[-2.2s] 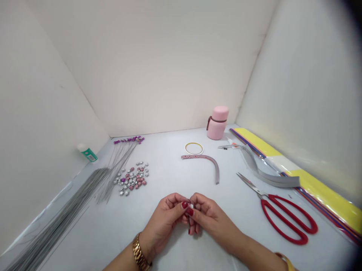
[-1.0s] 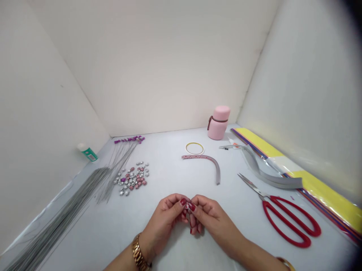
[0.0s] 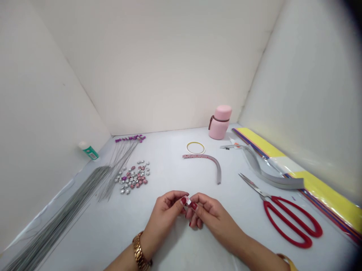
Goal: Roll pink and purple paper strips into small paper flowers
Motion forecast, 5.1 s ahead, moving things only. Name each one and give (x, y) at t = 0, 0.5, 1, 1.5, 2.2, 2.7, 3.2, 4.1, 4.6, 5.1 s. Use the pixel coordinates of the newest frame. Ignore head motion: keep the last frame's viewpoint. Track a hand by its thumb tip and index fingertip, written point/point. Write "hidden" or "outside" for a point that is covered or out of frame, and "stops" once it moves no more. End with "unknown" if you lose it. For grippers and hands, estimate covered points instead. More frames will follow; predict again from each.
left hand: (188, 198)/(192, 197) (190, 201)/(194, 198) (191, 201)/(195, 197) (191, 201)/(196, 198) (191, 201)/(194, 198) (192, 203)/(196, 200) (191, 205)/(197, 204) (192, 204)/(196, 200) stops
right hand: (192, 202)/(189, 211) (190, 203)/(192, 210) (193, 201)/(193, 204) (192, 200)/(193, 202) (192, 201)/(194, 205) (192, 203)/(192, 202) (196, 205)/(190, 201) (196, 208)/(191, 193) (194, 201)/(192, 191) (191, 203)/(194, 213)

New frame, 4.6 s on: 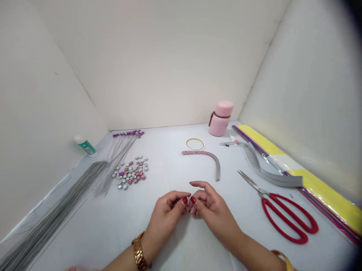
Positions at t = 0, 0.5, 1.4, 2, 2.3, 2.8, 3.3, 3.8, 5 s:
left hand: (189, 200)/(195, 196) (189, 200)/(195, 197) (189, 201)/(194, 202) (188, 195)/(193, 198) (188, 194)/(197, 196) (185, 204)/(193, 204) (182, 201)/(190, 202) (184, 205)/(191, 202) (183, 203)/(187, 196)
right hand: (193, 198)/(191, 188) (189, 200)/(193, 210) (189, 200)/(190, 214) (190, 196)/(188, 212) (191, 195)/(188, 212) (188, 200)/(187, 217) (187, 202)/(187, 217) (189, 207)/(187, 217) (191, 205)/(187, 210)

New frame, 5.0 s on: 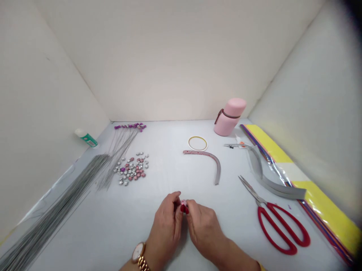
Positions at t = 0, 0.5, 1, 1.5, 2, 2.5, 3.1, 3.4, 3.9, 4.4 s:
left hand: (179, 207)/(184, 201) (182, 207)/(181, 216) (182, 205)/(188, 213) (182, 208)/(188, 201) (180, 208)/(186, 207) (182, 206)/(188, 204) (182, 207)/(188, 198) (181, 207)/(187, 199) (180, 203)/(186, 196) (182, 206)/(185, 206)
right hand: (187, 210)/(183, 213) (186, 212)/(184, 219) (189, 207)/(180, 198) (190, 204)/(182, 200) (189, 204)/(179, 200) (189, 199)/(184, 208) (187, 201)/(179, 202) (188, 204)/(180, 199) (188, 203)/(182, 199) (188, 206)/(180, 203)

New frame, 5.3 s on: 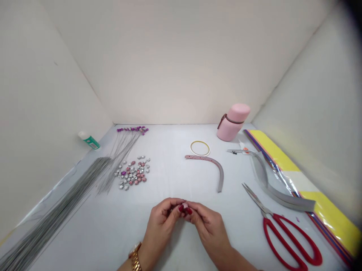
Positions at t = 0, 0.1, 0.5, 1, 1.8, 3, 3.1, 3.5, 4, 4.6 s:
left hand: (182, 206)/(187, 204) (182, 207)/(187, 205) (183, 213)/(189, 206) (182, 214)/(189, 207) (182, 214)/(188, 207) (183, 214)/(188, 210) (182, 213)/(188, 206) (183, 213)/(188, 212) (182, 210)/(188, 206) (183, 213)/(188, 211)

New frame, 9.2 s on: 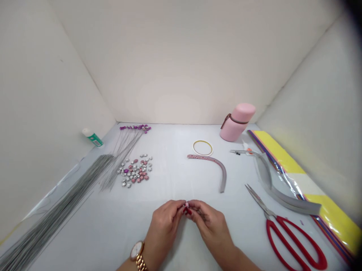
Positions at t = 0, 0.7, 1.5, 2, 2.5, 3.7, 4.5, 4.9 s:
bundle of pink paper strips: (217, 161) (217, 161) (217, 161) (217, 161) (217, 161) (217, 161) (214, 159) (187, 205)
left hand: (183, 209)/(189, 205) (183, 207)/(190, 202) (184, 212)/(189, 203) (182, 207)/(191, 209) (184, 212)/(194, 207) (170, 212)/(176, 216) (174, 216)/(182, 223) (173, 199)/(174, 199)
right hand: (192, 210)/(187, 207) (189, 205)/(185, 204) (188, 205)/(186, 211) (187, 203)/(185, 214) (188, 204)/(183, 214) (196, 197)/(193, 205) (212, 156)/(211, 154) (180, 197)/(183, 203)

